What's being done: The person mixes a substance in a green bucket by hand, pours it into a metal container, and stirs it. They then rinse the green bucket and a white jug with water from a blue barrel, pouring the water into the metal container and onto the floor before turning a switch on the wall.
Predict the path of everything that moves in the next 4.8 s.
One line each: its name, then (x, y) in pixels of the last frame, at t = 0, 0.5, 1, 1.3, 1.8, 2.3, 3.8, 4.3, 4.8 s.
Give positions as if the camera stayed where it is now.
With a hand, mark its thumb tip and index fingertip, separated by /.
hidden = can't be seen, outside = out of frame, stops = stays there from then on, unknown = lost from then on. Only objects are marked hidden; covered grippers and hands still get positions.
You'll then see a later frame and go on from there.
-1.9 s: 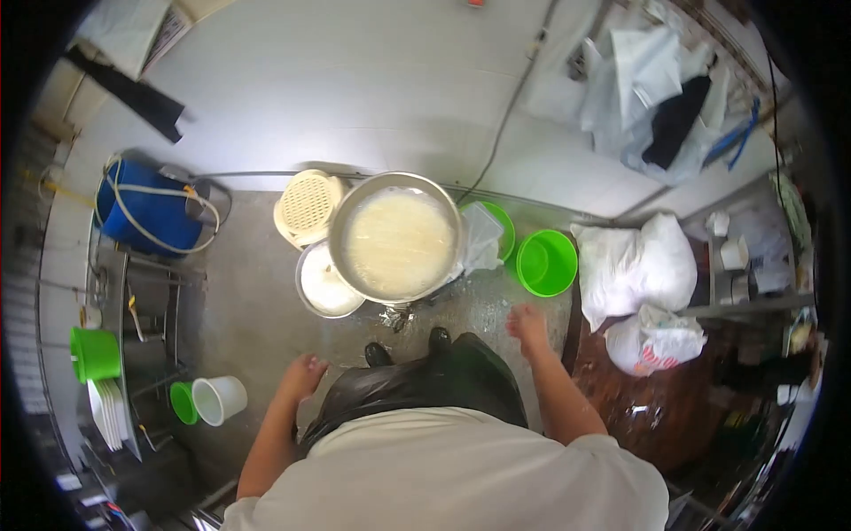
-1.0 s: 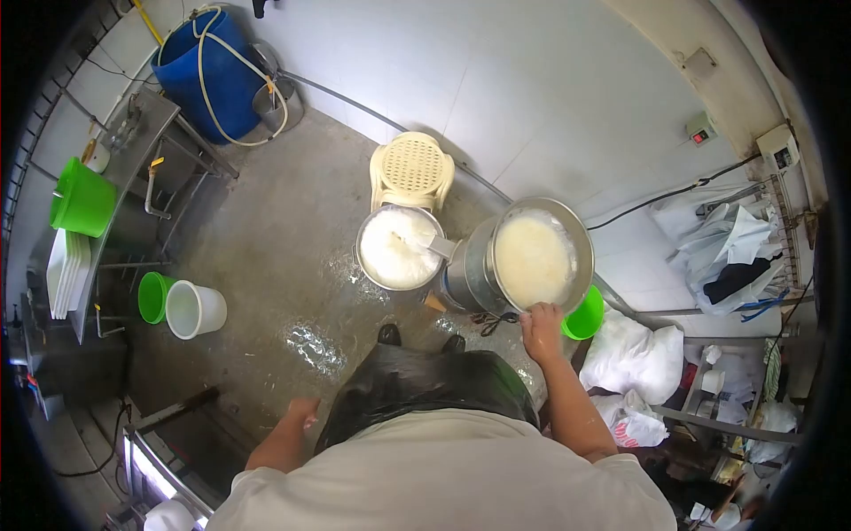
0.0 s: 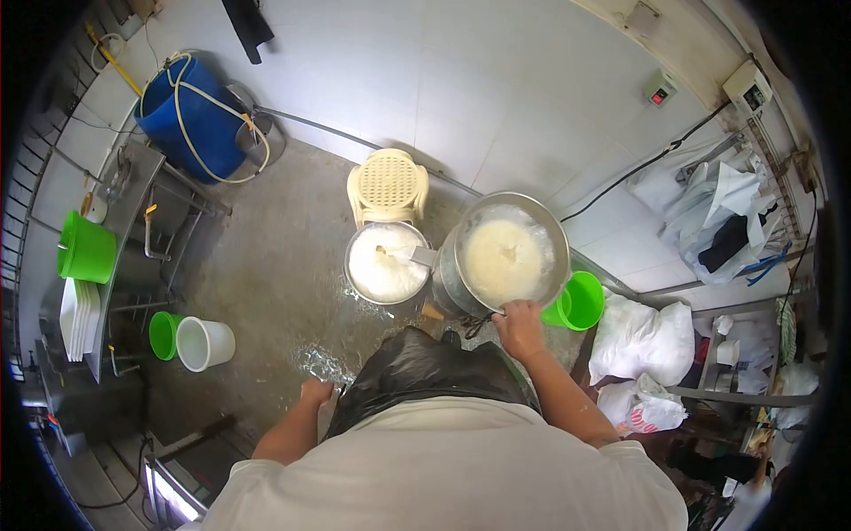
left hand: (333, 380)/(321, 382) (354, 357)/(344, 369) (344, 379)/(334, 390) (351, 391)/(340, 401) (352, 384)/(346, 392) (351, 383)/(344, 389) (345, 378)/(340, 385) (350, 402)/(346, 414) (334, 447)/(340, 453)
right hand: (497, 315)/(505, 305) (499, 317)/(507, 306) (482, 312)/(491, 310) (485, 309)/(495, 310) (489, 307)/(498, 308) (489, 307)/(499, 310) (752, 93)/(756, 94) (483, 322)/(485, 319) (345, 316)/(352, 311)

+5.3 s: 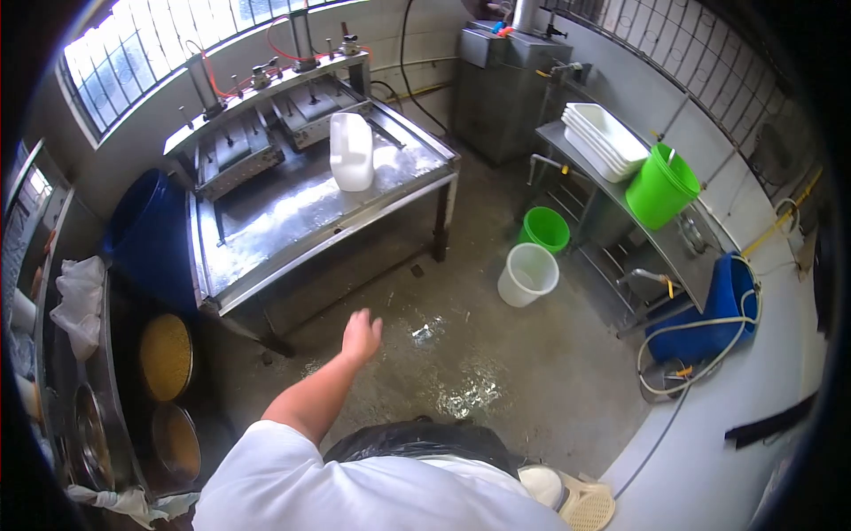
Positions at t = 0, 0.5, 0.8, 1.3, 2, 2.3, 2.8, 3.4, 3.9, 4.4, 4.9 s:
white plastic jug with cut-open top: (351, 151) (353, 152) (361, 161) (358, 326) (233, 449) (215, 451) (157, 359) (129, 214) (160, 251) (142, 237) (118, 216)
left hand: (378, 319)/(367, 309) (358, 136)/(333, 130) (382, 144)/(366, 148) (364, 263)/(349, 264) (209, 403)/(201, 401) (184, 447)/(181, 450) (136, 355)/(133, 356) (113, 216)/(113, 214) (165, 245)/(164, 242) (163, 226)/(166, 228) (110, 207)/(109, 199)
right hand: (511, 503)/(513, 505) (547, 314)/(546, 319) (532, 269)/(532, 274) (460, 265)/(464, 265) (308, 374)/(305, 368) (249, 358)/(244, 351) (171, 298)/(171, 293) (176, 278)/(178, 258) (180, 271)/(184, 253) (179, 266)/(185, 253) (174, 263)/(183, 259)

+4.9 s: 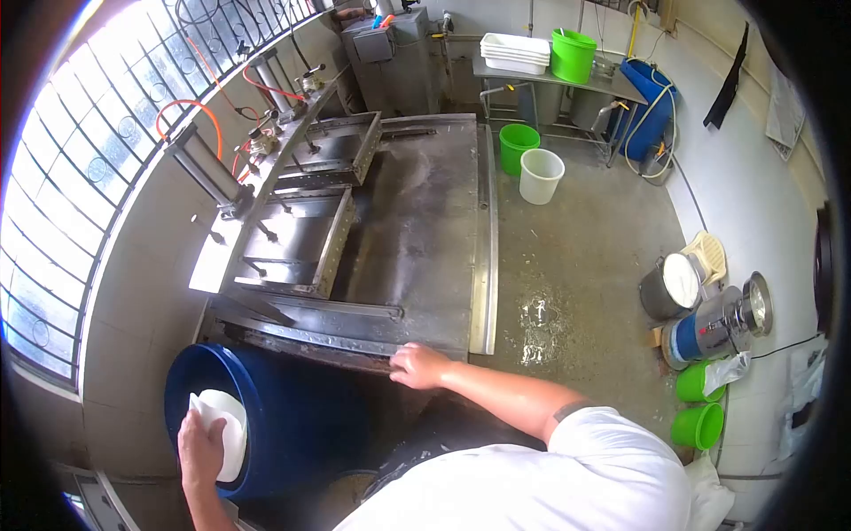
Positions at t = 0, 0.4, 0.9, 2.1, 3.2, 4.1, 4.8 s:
white plastic jug with cut-open top: (221, 433) (399, 454) (577, 313) (629, 182) (607, 74) (603, 69) (598, 67)
white plastic bucket: (540, 175) (540, 175) (540, 175) (540, 175) (540, 175) (570, 147) (673, 110)
left hand: (219, 419)/(202, 412) (426, 411)/(396, 405) (616, 318)/(593, 290) (512, 217)/(510, 219) (551, 161)/(543, 169) (566, 147)/(570, 150) (662, 92)/(659, 98)
right hand: (395, 375)/(394, 361) (419, 361)/(420, 366) (599, 356)/(614, 309) (638, 166)/(634, 158) (610, 62)/(614, 64) (603, 61)/(607, 61) (686, 118)/(684, 120)

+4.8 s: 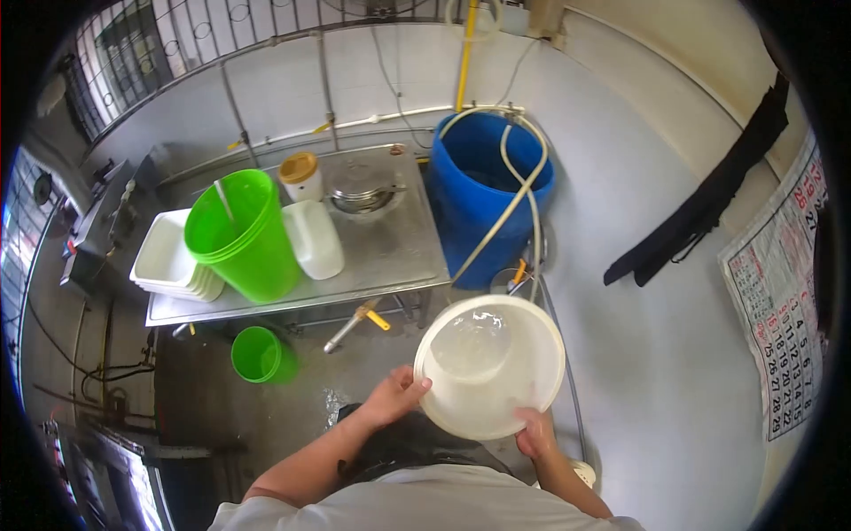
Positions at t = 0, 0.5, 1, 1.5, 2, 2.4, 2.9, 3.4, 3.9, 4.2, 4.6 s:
white plastic bucket: (488, 366) (531, 169) (479, 136) (484, 153) (479, 186) (474, 195) (489, 186) (510, 158) (518, 193) (502, 199) (493, 152)
left hand: (427, 378)/(424, 378) (435, 298)/(429, 307) (411, 250)/(407, 260) (433, 249)/(429, 259) (484, 243)/(481, 256) (495, 286)/(492, 299) (487, 288)/(486, 300) (491, 270)/(488, 280) (510, 348)/(507, 356) (516, 377)/(513, 384) (516, 393)/(513, 398)
right hand: (515, 408)/(518, 384) (545, 202)/(543, 194) (508, 124)/(513, 113) (503, 157)/(485, 144) (498, 194)/(481, 175) (498, 191)/(495, 192) (510, 182)/(509, 184) (542, 133)/(532, 129) (506, 199)/(487, 188) (477, 187)/(465, 175) (526, 142)/(523, 140)

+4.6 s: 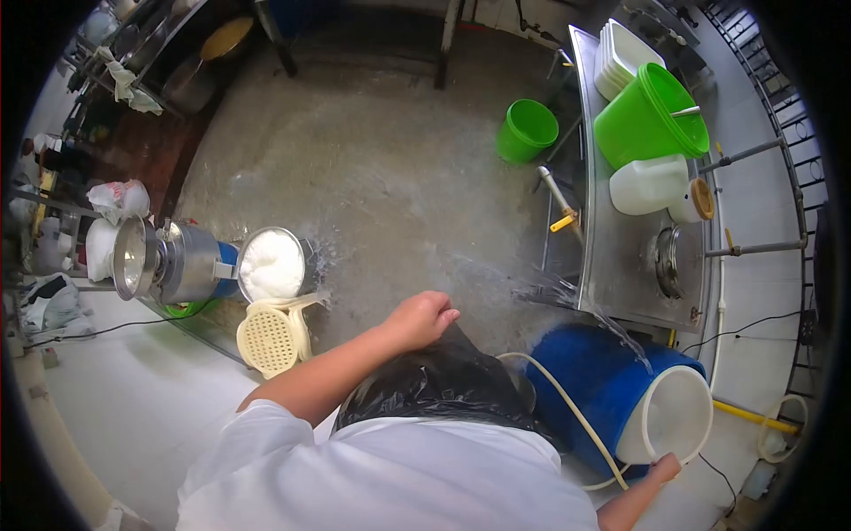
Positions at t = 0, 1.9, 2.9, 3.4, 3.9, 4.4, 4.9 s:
white plastic bucket: (668, 417) (645, 416) (541, 314) (374, 295) (385, 189) (414, 76) (361, 222)
left hand: (455, 312)/(447, 309) (577, 334)/(565, 327) (468, 263)/(474, 269) (312, 289)/(326, 306) (366, 92)/(375, 105) (368, 71)/(373, 86) (317, 255)/(329, 259)
right hand: (672, 450)/(673, 449) (624, 441)/(622, 440) (631, 326)/(624, 309) (444, 250)/(437, 244) (432, 169)/(408, 167) (446, 64)/(446, 51) (370, 255)/(370, 255)

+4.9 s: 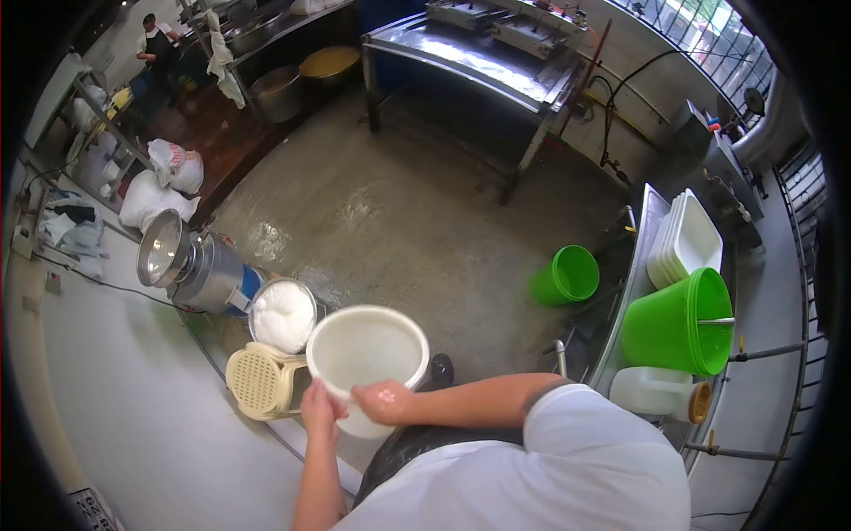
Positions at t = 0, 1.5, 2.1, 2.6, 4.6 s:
white plastic bucket: (368, 365) (429, 262) (455, 425) outside hidden
left hand: (320, 377)/(329, 382) (370, 308)/(356, 300) (389, 405)/(403, 385) outside/(533, 510) unknown
right hand: (364, 399)/(365, 396) (427, 304)/(435, 299) (503, 462)/(546, 453) unknown

